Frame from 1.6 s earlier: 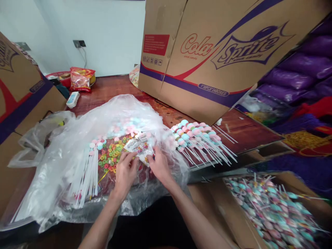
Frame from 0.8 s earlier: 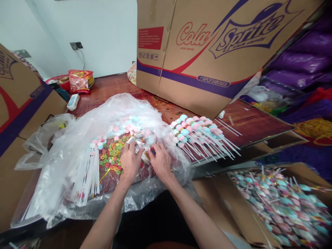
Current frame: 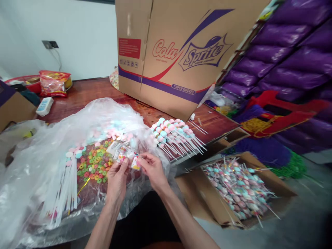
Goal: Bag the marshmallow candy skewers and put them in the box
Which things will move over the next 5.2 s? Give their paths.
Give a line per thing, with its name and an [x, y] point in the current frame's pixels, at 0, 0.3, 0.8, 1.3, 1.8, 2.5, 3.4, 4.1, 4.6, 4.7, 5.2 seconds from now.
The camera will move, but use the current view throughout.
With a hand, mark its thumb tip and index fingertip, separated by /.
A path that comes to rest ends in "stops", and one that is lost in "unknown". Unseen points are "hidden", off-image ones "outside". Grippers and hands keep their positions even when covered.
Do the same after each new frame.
clear printed candy bag: [130, 162] [136, 161] [129, 161] [128, 165] [130, 163] [125, 160] [122, 161] [120, 160] [123, 160] [124, 160] [119, 161]
marshmallow skewer: hidden hidden hidden hidden hidden [180, 130] [144, 165] [135, 167] [132, 168] [132, 166] [125, 167]
left hand: [129, 159]/[126, 160] [131, 160]/[130, 160] [121, 158]/[120, 161] [121, 161]/[119, 162] [122, 161]/[122, 163] [116, 160]/[117, 160] [113, 158]/[112, 161] [121, 158]/[122, 158] [127, 160]/[127, 157] [128, 160]/[128, 158] [119, 159]/[122, 160]
right hand: [137, 159]/[136, 160] [143, 158]/[142, 162] [144, 153]/[142, 155] [140, 161]/[137, 161] [141, 158]/[140, 164] [177, 131]/[177, 131] [164, 174]/[158, 174] [151, 176]/[146, 179] [144, 179]/[140, 183] [145, 178]/[139, 182] [137, 177]/[134, 185]

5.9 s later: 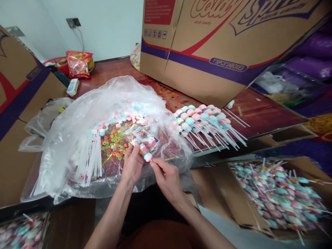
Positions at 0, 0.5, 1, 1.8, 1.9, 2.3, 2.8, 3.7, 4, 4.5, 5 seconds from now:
clear printed candy bag: [138, 145] [139, 145] [137, 144] [130, 145] [131, 144] [135, 145] [135, 146] [139, 140] stops
marshmallow skewer: [143, 149] [142, 149] [141, 147] [136, 150] [137, 149] [138, 148] [137, 147] [140, 142] stops
left hand: [139, 141]/[141, 142] [141, 144]/[144, 145] [142, 146]/[145, 146] [136, 145]/[138, 145] [136, 145]/[139, 145] [141, 146]/[144, 146] [136, 144]/[142, 145] [145, 151]/[142, 148] [141, 149]/[140, 149] [142, 151]/[144, 150] [143, 156]/[144, 157]
right hand: [154, 161]/[149, 164] [149, 161]/[148, 164] [150, 157]/[146, 158] [149, 162]/[142, 155] [149, 161]/[143, 154] [151, 157]/[147, 152] [147, 157]/[145, 159] [147, 153]/[148, 160] [151, 157]/[149, 163] [152, 156]/[151, 161] [150, 157]/[149, 163]

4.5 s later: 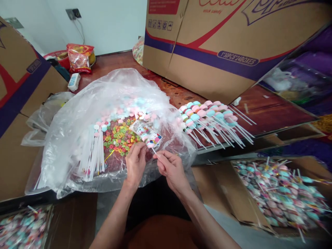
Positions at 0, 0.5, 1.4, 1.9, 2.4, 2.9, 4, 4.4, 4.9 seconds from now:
clear printed candy bag: [143, 136] [142, 137] [123, 143] [109, 148] [60, 160] [85, 150] [128, 141] [135, 147] [143, 146]
marshmallow skewer: [144, 138] [143, 139] [124, 145] [111, 149] [62, 162] [86, 152] [127, 143] [134, 149] [143, 147]
gold twist tie: [109, 155] [109, 155] [109, 155] [109, 155] [107, 159] [111, 149] [121, 156] [132, 163] [140, 161]
left hand: [145, 148]/[147, 146] [146, 152]/[147, 153] [133, 150]/[139, 152] [120, 156]/[130, 152] [75, 170]/[81, 170] [87, 162]/[91, 166] [122, 154]/[127, 159] [126, 160]/[131, 161] [138, 162]/[140, 161]
right hand: [156, 153]/[155, 158] [154, 153]/[153, 160] [139, 164]/[139, 169] [121, 158]/[132, 169] [112, 158]/[109, 160] [114, 151]/[113, 154] [127, 158]/[129, 160] [133, 160]/[132, 161] [140, 161]/[143, 166]

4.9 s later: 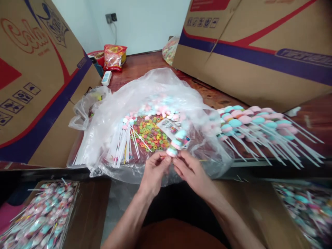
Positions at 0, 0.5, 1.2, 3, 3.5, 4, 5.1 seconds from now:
clear printed candy bag: [177, 143] [195, 146] [271, 203] [177, 132] [147, 125] [128, 129] [300, 192]
marshmallow skewer: [176, 145] [193, 149] [271, 204] [177, 133] [147, 126] [128, 130] [298, 194]
gold twist tie: [170, 158] [182, 170] hidden [181, 150] hidden hidden hidden
clear tray of gold twist ties: hidden hidden hidden hidden hidden [185, 167] [155, 132]
left hand: [173, 158]/[171, 157] [190, 167]/[187, 162] unknown
right hand: [172, 158]/[174, 164] [200, 173]/[190, 170] [293, 216]/[273, 211] unknown

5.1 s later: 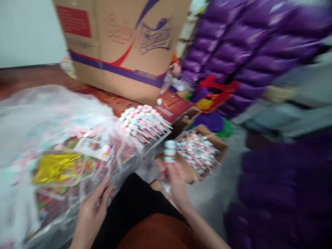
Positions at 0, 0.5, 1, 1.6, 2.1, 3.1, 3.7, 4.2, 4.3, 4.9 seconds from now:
clear printed candy bag: hidden hidden [104, 148] [107, 157] [120, 158] [118, 149] [112, 145] [115, 145] [114, 145] [116, 148]
marshmallow skewer: hidden hidden hidden hidden hidden hidden [149, 117] [139, 144] [138, 146] [134, 149]
left hand: [112, 189]/[112, 176] [59, 170]/[63, 167] [110, 160]/[114, 158] [109, 150]/[109, 149] [121, 151]/[119, 151] [108, 147]/[106, 153] [107, 145]/[108, 150] [107, 143]/[109, 147] [107, 143]/[110, 147] [108, 145]/[110, 147]
right hand: [172, 162]/[167, 170] [141, 165]/[140, 163] [111, 151]/[111, 153] [114, 160]/[114, 152] [129, 150]/[130, 159] [138, 130]/[137, 137] [156, 121]/[154, 124] [163, 145]/[157, 147] [162, 146]/[157, 148] [154, 152]/[150, 155]

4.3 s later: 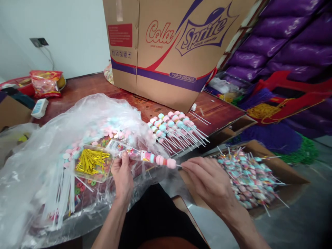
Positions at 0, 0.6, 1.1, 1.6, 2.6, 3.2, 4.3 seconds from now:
clear printed candy bag: [133, 154] [134, 157] [133, 157] [138, 157] [84, 174] [66, 174] [123, 160]
marshmallow skewer: [158, 160] [153, 162] [148, 164] [140, 159] [84, 175] [66, 175] [123, 163]
left hand: [126, 151]/[129, 155] [128, 153]/[128, 154] [134, 154]/[134, 156] [142, 157]/[142, 157] [92, 185]/[100, 174] [67, 188]/[75, 194] [122, 176]/[121, 181]
right hand: [188, 166]/[181, 168] [176, 170]/[171, 173] [171, 171]/[166, 175] [158, 170]/[152, 174] [95, 186]/[106, 203] [111, 155]/[110, 154] [124, 176]/[126, 179]

